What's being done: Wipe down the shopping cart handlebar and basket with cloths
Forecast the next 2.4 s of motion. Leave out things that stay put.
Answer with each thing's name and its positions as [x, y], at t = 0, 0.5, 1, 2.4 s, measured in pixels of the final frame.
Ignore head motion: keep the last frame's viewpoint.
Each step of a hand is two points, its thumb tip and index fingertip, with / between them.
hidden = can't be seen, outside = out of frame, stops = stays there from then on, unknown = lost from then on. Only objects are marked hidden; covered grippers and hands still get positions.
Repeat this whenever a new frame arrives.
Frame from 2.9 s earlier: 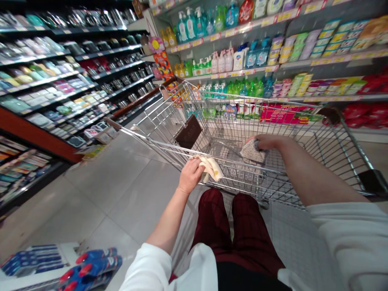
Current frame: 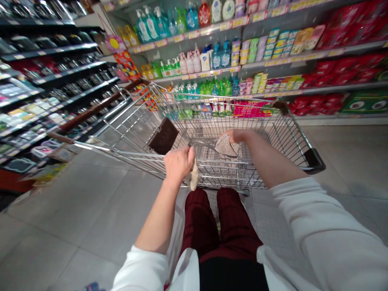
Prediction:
cream polka-dot cloth: [194, 175] [187, 169] [185, 170] [191, 166]
grey textured cloth: [227, 145] [212, 138] [200, 164] [290, 161]
left hand: [193, 148]/[189, 156] [196, 148]/[193, 151] [195, 147]/[192, 150] [197, 141]/[194, 145]
right hand: [229, 144]/[221, 142] [217, 137]/[215, 135] [207, 165]/[197, 152] [289, 163]/[283, 156]

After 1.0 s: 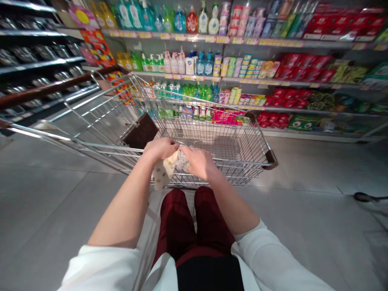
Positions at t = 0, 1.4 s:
grey textured cloth: [182, 162] [257, 161]
right hand: [189, 164]/[180, 150] [256, 163]/[252, 157]

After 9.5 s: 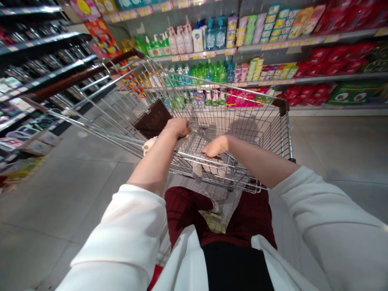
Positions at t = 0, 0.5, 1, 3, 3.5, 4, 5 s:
grey textured cloth: [209, 164] [224, 170] [228, 171] [201, 154] [197, 142] [199, 142] [206, 151]
right hand: [207, 170]/[205, 165] [224, 177]/[220, 172] [222, 177]/[222, 171] [203, 161]/[208, 161] [203, 154]/[201, 158] [203, 152]/[205, 155] unknown

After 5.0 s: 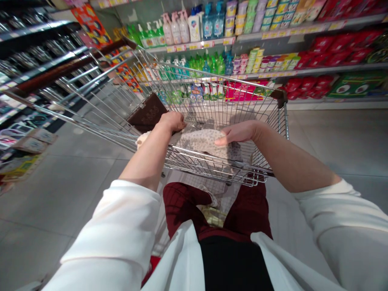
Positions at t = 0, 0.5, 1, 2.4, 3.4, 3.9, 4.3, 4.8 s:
cream polka-dot cloth: [142, 139] [141, 140] [141, 139] [144, 137] [216, 161] [168, 150] [170, 153] [172, 152]
grey textured cloth: [201, 146] [205, 150] [205, 145] [255, 147] [252, 139] [251, 139] [255, 122] [258, 165]
left hand: [185, 126]/[182, 124] [186, 126]/[181, 125] [186, 126]/[181, 124] [186, 116]/[182, 116] [266, 162]/[253, 160] [170, 129]/[168, 137] [171, 125]/[169, 132] [171, 125]/[168, 130]

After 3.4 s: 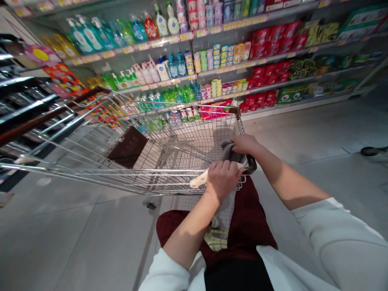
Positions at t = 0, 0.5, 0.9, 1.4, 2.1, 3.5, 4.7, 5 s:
cream polka-dot cloth: [201, 179] [155, 179] [156, 182] [159, 180] [160, 181] [161, 178] [177, 167] [137, 180]
grey textured cloth: [229, 151] [228, 151] [227, 137] [237, 174] [212, 172] [239, 161] [221, 158] [222, 158]
left hand: [242, 170]/[233, 170] [153, 160]/[153, 167] [154, 155]/[153, 161] [154, 155]/[152, 159] [153, 155]/[151, 160] [155, 152]/[154, 156] [183, 149]/[185, 156] [63, 177]/[86, 169]
right hand: [232, 148]/[230, 144] [231, 147]/[229, 143] [234, 132]/[232, 134] [251, 178]/[240, 162] [221, 173]/[213, 164] [243, 170]/[236, 157] [224, 160]/[224, 155] [225, 160]/[224, 154]

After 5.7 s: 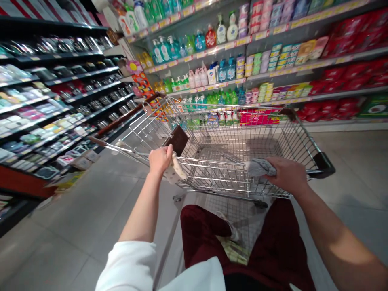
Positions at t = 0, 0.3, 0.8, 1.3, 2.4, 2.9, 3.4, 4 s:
cream polka-dot cloth: [176, 168] [230, 177] [209, 174] [154, 169] [210, 180] [191, 176] [200, 177] [210, 178]
grey textured cloth: [260, 168] [260, 168] [257, 167] [258, 168] [220, 162] [241, 167] [282, 171] [257, 166]
left hand: [171, 146]/[169, 154] [240, 174]/[232, 163] [209, 168]/[205, 163] [155, 162]/[154, 157] [218, 169]/[213, 163] [196, 167]/[191, 161] unknown
right hand: [264, 172]/[265, 163] [263, 172]/[264, 164] [263, 172]/[263, 164] [263, 172]/[263, 165] [217, 168]/[220, 163] [251, 172]/[248, 164] [285, 174]/[283, 168] [262, 173]/[261, 162]

